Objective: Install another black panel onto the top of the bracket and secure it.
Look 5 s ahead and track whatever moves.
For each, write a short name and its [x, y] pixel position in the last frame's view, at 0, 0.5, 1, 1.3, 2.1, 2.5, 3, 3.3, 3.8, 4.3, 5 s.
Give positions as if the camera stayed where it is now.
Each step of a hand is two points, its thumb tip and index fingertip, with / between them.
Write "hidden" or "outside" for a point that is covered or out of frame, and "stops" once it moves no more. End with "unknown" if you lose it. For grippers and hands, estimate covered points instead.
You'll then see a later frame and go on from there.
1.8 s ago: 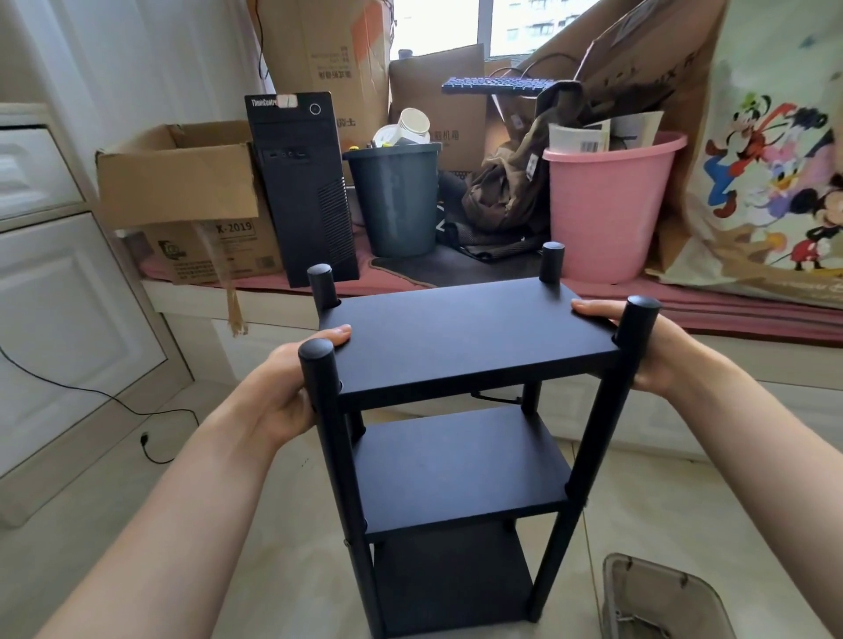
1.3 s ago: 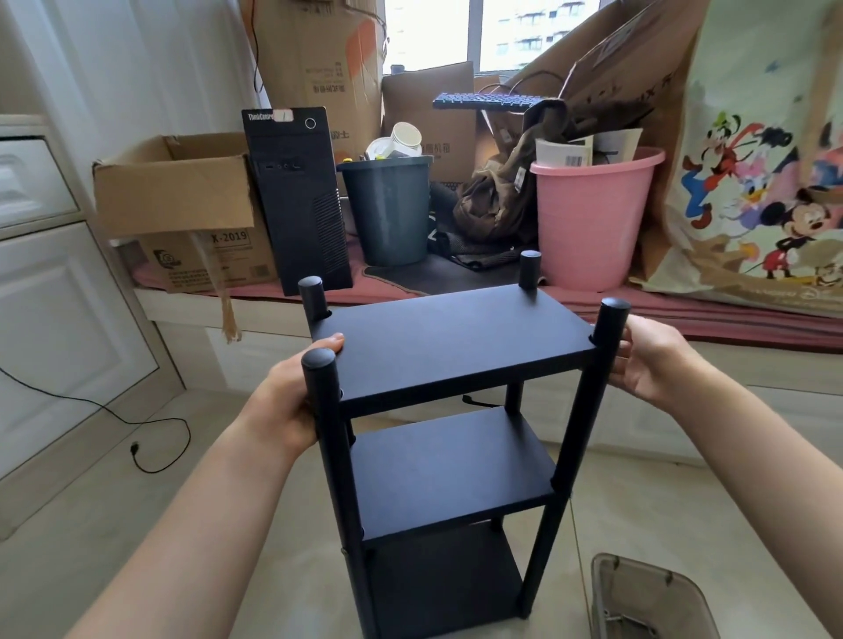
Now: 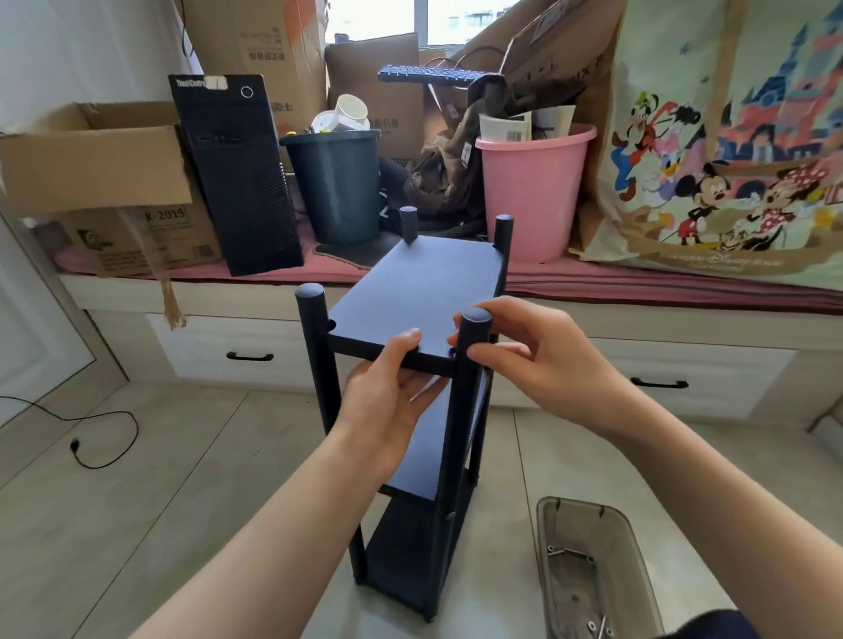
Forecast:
black shelf rack frame: [421, 448] [480, 470] [477, 478] [480, 475] [488, 459] [491, 449] [502, 441] [503, 434] [490, 443] [469, 470] [471, 471]
black shelf panel: [421, 292] [466, 301] [467, 310] [467, 312] [473, 318] [473, 320] [480, 321] [480, 321] [470, 317] [459, 304] [458, 303]
silver bolt: hidden hidden hidden hidden hidden hidden hidden hidden hidden [519, 489] [574, 386]
left hand: [419, 335]/[424, 333] [490, 343]/[512, 359] [503, 358]/[524, 359] [515, 369]/[526, 361] [517, 373]/[534, 368] [511, 377]/[531, 369] [523, 380]/[531, 367] [522, 378]/[525, 362] [512, 379]/[522, 364] [513, 371]/[518, 349] [513, 370]/[506, 346]
right hand: [470, 348]/[457, 321] [605, 366]/[595, 362] [552, 583]/[567, 600] [535, 622]/[551, 615] [541, 609]/[532, 603] [546, 602]/[531, 597] [535, 572]/[522, 554] [531, 569]/[518, 546] [528, 561]/[522, 557] [535, 493]/[534, 493] [583, 402]/[594, 404]

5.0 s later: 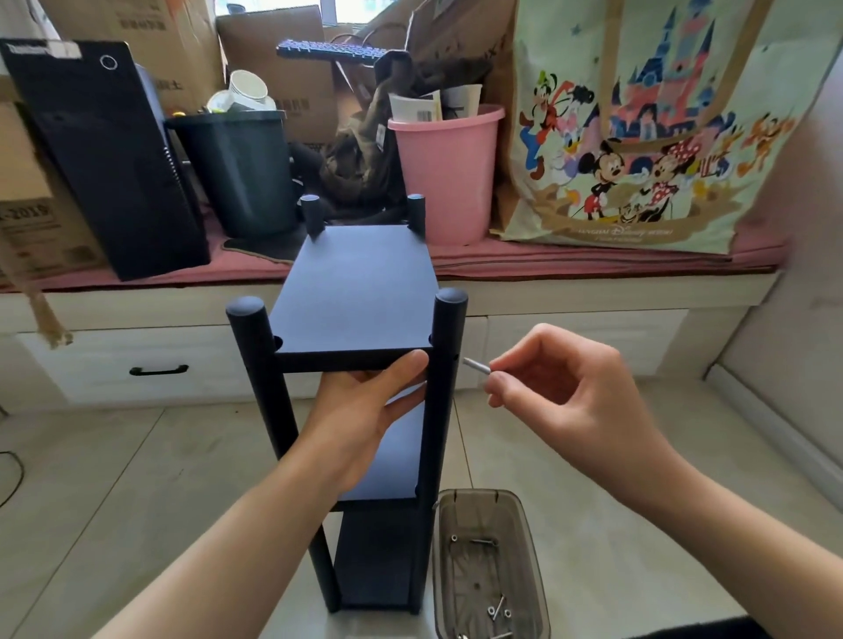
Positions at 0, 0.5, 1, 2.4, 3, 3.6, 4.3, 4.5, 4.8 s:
silver bolt: [478, 366] [470, 366] [461, 361] [458, 360] [457, 360] [458, 361] [454, 360] hidden hidden
left hand: [419, 356]/[416, 331] [416, 356]/[416, 329] [419, 357]/[424, 328] [415, 360]/[410, 325] [416, 359]/[411, 324] [414, 356]/[413, 324] [414, 359]/[417, 327] [414, 361]/[410, 324] [381, 322]/[408, 322]
right hand: [488, 381]/[497, 382] [479, 386]/[483, 376] [461, 373]/[464, 368] [459, 368]/[467, 364] [456, 369]/[471, 370] [456, 367]/[469, 367] [446, 365]/[459, 363] [443, 360]/[462, 353] [440, 358]/[432, 286]

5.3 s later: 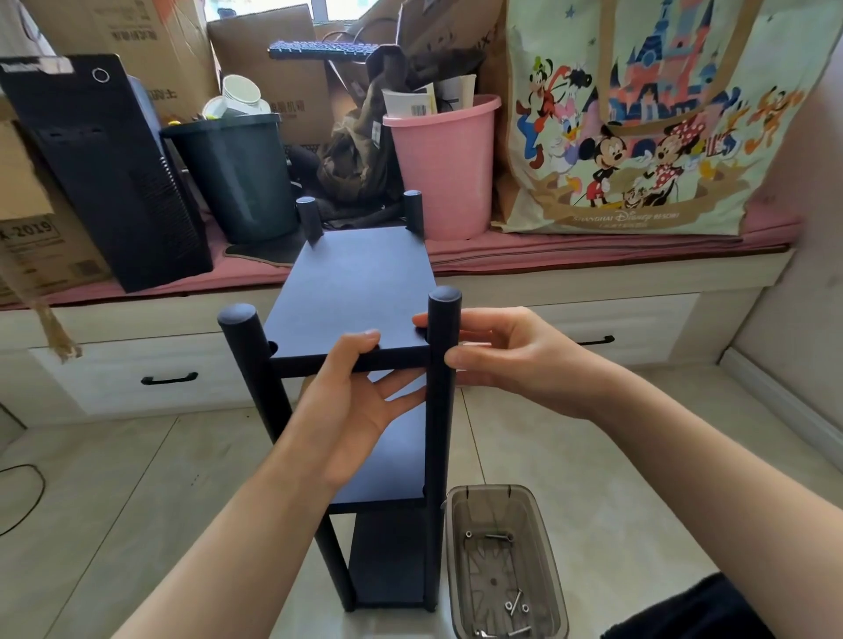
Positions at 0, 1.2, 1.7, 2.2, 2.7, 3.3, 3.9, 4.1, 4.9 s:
black shelf rack frame: [386, 472] [386, 469] [395, 474] [399, 474] [407, 465] [426, 426] [428, 433] [431, 431] [368, 471]
black shelf panel: [352, 292] [354, 286] [355, 287] [357, 286] [364, 289] [382, 290] [380, 285] [384, 288] [319, 282]
left hand: [385, 336]/[402, 331] [408, 337]/[401, 357] [459, 354]/[414, 310] [456, 348]/[416, 320] [457, 342]/[419, 317] [452, 340]/[413, 337] [434, 362]/[412, 323] [457, 338]/[419, 333] [409, 343]/[379, 317]
right hand: [442, 355]/[414, 319] [440, 357]/[422, 314] [444, 342]/[423, 316] [481, 351]/[463, 358] [489, 533]/[487, 535] [478, 538]/[470, 541] [478, 537]/[479, 538] [486, 539]/[477, 542] [436, 411]/[415, 431]

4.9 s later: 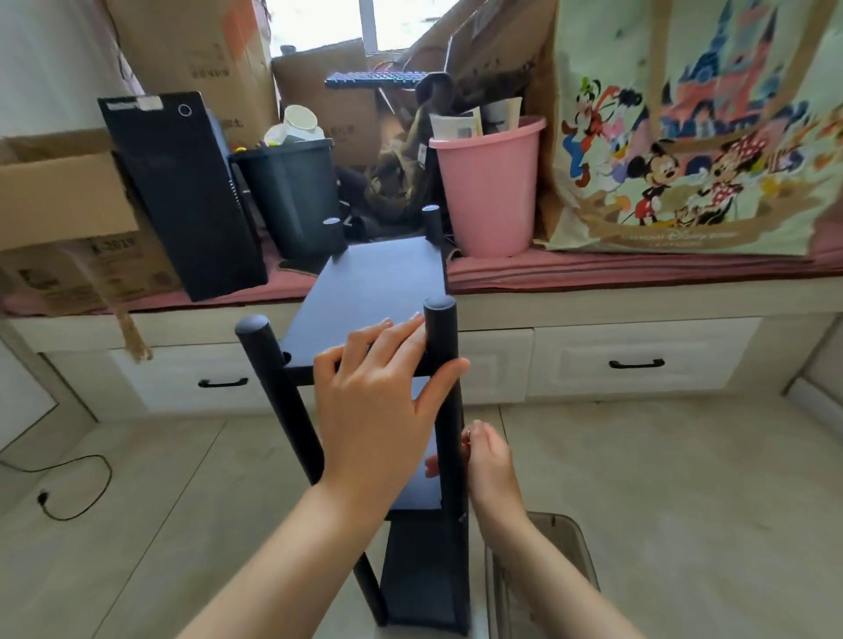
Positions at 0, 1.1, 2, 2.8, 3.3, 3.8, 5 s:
black shelf rack frame: [411, 481] [202, 520] [249, 552] [236, 547] [247, 548] [240, 553] [228, 548]
black shelf panel: [373, 296] [14, 521] [116, 638] [110, 627] [127, 623] [129, 634] [118, 634]
left hand: [457, 357]/[427, 330] [30, 581]/[44, 563] outside outside/[122, 622] outside outside outside/[148, 622]
right hand: [477, 427]/[456, 446] [224, 491]/[221, 516] [241, 574]/[248, 598] [224, 584]/[244, 599] [145, 520]/[163, 520] [124, 511]/[145, 512] outside

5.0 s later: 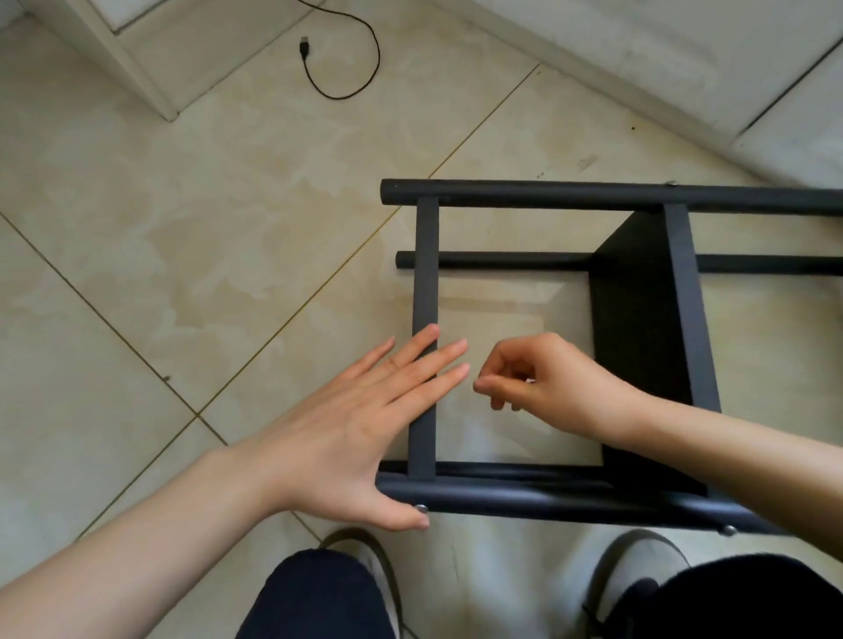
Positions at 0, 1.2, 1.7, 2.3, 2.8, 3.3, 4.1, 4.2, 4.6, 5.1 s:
left hand: [437, 513]/[469, 352] [439, 520]/[466, 379] [437, 520]/[467, 382] [436, 520]/[469, 384] [436, 520]/[469, 384] [438, 524]/[463, 415] [442, 529]/[455, 435] stops
right hand: [469, 381]/[476, 390] [427, 460]/[409, 453] [422, 462]/[422, 471] [418, 464]/[421, 476] [417, 465]/[415, 474] [429, 461]/[420, 467] [424, 469]/[427, 478] [421, 468]/[419, 474] [425, 465]/[428, 475] [421, 465]/[419, 474]

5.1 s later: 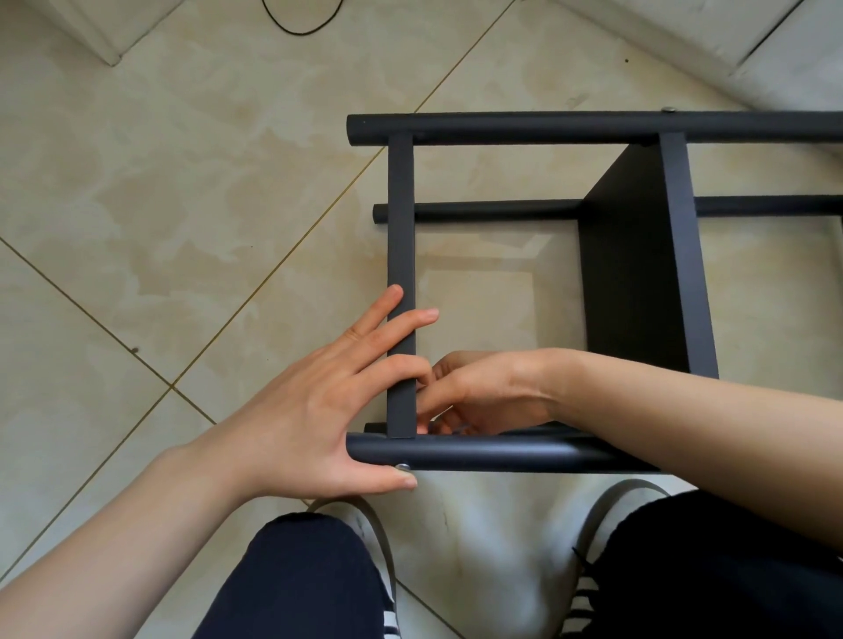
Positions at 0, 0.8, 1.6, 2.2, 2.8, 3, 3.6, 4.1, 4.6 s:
black shelf rack frame: [643, 277] [642, 276] [642, 274] [645, 279] [658, 296] [665, 310] [690, 294] hidden hidden
silver bolt: [403, 466] [403, 467] [403, 466] [403, 467] [405, 455] [403, 448] [399, 425] [358, 14] hidden
left hand: [422, 484]/[436, 389] [423, 483]/[435, 387] [423, 481]/[435, 389] [421, 479]/[443, 376] [415, 479]/[390, 372] [433, 448]/[401, 388] [391, 404]/[398, 347] unknown
right hand: [403, 423]/[400, 432] [403, 419]/[408, 433] [410, 422]/[412, 431] [406, 421]/[408, 429] [447, 442]/[431, 429] [458, 452]/[463, 455] [457, 418]/[457, 418] [608, 136]/[565, 217] unknown

